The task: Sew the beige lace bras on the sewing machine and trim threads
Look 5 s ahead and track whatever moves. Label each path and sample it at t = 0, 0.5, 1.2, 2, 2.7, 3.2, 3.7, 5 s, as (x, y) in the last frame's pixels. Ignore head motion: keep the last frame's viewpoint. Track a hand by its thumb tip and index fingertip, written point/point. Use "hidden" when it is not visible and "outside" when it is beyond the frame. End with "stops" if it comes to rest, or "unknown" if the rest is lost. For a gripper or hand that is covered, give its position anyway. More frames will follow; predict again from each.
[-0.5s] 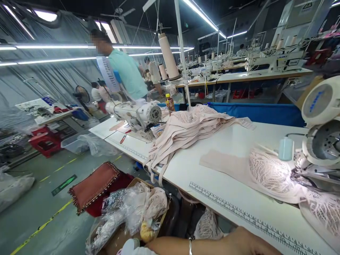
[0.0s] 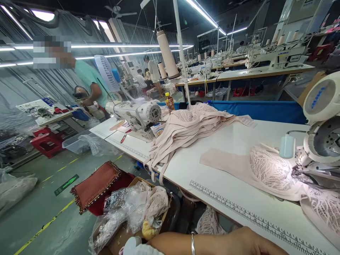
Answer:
beige lace bra: hidden outside outside outside outside outside outside (231, 235)
black thread snips: hidden outside outside outside outside hidden hidden (338, 195)

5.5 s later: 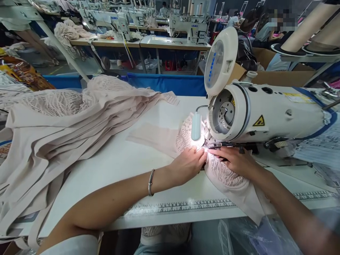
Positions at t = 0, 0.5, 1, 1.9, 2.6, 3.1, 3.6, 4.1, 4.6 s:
beige lace bra: (206, 160) (204, 159) (202, 154) (206, 156) (204, 156) (198, 153) (196, 151) (193, 149) (190, 143)
black thread snips: (222, 154) (219, 160) (216, 156) (217, 161) (217, 164) (216, 164) (217, 165) (220, 165) (221, 164)
left hand: (198, 159)/(202, 157) (196, 158)/(201, 154) (191, 149)/(197, 152) (201, 164)/(205, 152) (200, 156)/(204, 153) (193, 146)/(199, 149) (200, 158)/(198, 162) (203, 156)/(202, 156) (200, 163)/(208, 162)
right hand: (223, 156)/(209, 150) (223, 158)/(207, 150) (217, 157)/(212, 151) (224, 157)/(209, 150) (224, 154)/(210, 156) (221, 155)/(207, 155) (225, 157)/(211, 159) (226, 160)/(208, 157) (225, 159)/(211, 158)

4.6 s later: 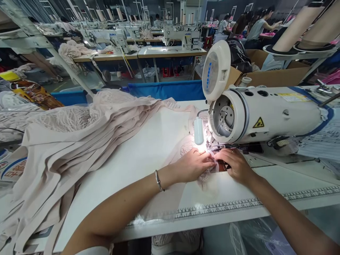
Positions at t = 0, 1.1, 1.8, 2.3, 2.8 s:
beige lace bra: (193, 147) (193, 143) (191, 140) (191, 136) (191, 135)
left hand: (205, 166)/(213, 165) (206, 160)/(203, 163) (204, 161)/(204, 158) (206, 159)/(205, 160) (202, 163)/(211, 162)
right hand: (229, 161)/(215, 160) (223, 159)/(212, 160) stops

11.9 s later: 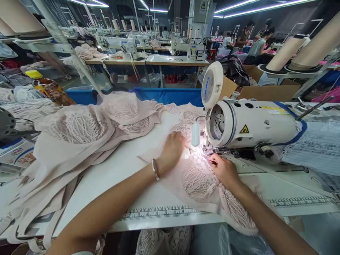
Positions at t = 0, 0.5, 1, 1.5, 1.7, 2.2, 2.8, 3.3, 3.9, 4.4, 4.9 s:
beige lace bra: (217, 188) (217, 188) (217, 187) (217, 190) (218, 190) (218, 189) (218, 189) (218, 190) (214, 183) (210, 184) (209, 179)
black thread snips: (212, 163) (213, 164) (214, 166) (212, 167) (211, 167) (209, 169) (209, 168) (211, 166) (209, 164) (221, 185) (216, 173)
left hand: (182, 147)/(185, 148) (202, 169)/(204, 169) (205, 170)/(205, 162) (206, 171)/(204, 166) (206, 170)/(205, 166) (206, 171)/(205, 159) (205, 169)/(205, 158) (205, 170)/(205, 161) (198, 164)/(199, 169) (205, 177)/(202, 174) (208, 179)/(201, 174)
right hand: (212, 161)/(212, 163) (213, 164)/(213, 166) (213, 164)/(214, 167) (212, 161)/(210, 164) (213, 162)/(207, 160) (212, 165)/(205, 156) (214, 165)/(205, 156) (215, 164)/(209, 159) (213, 162)/(205, 158) (218, 178)/(221, 183) (223, 173)/(207, 159)

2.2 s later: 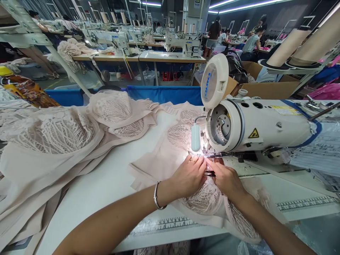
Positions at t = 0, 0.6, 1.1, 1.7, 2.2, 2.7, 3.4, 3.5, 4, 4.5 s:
beige lace bra: (221, 196) (221, 195) (221, 196) (216, 189) (212, 190) (210, 184) (209, 181) (209, 181) (209, 181) (208, 178)
black thread snips: (210, 174) (210, 173) (212, 170) (210, 168) (224, 191) (218, 177) (218, 172) (219, 172) (220, 176) (219, 172)
left hand: (207, 176)/(206, 163) (206, 174)/(206, 162) (207, 175)/(205, 165) (198, 169)/(199, 174) (206, 183)/(203, 179) (210, 186)/(202, 179) (205, 174)/(199, 174) (204, 173)/(202, 172) (203, 172)/(200, 172) (203, 170)/(198, 171)
right hand: (214, 169)/(206, 159) (215, 169)/(206, 159) (216, 168)/(210, 162) (215, 165)/(206, 161) (221, 183)/(224, 189) (225, 177)/(207, 163) (225, 171)/(208, 160) (225, 172)/(211, 162) (223, 175)/(207, 162) (220, 169)/(206, 162)

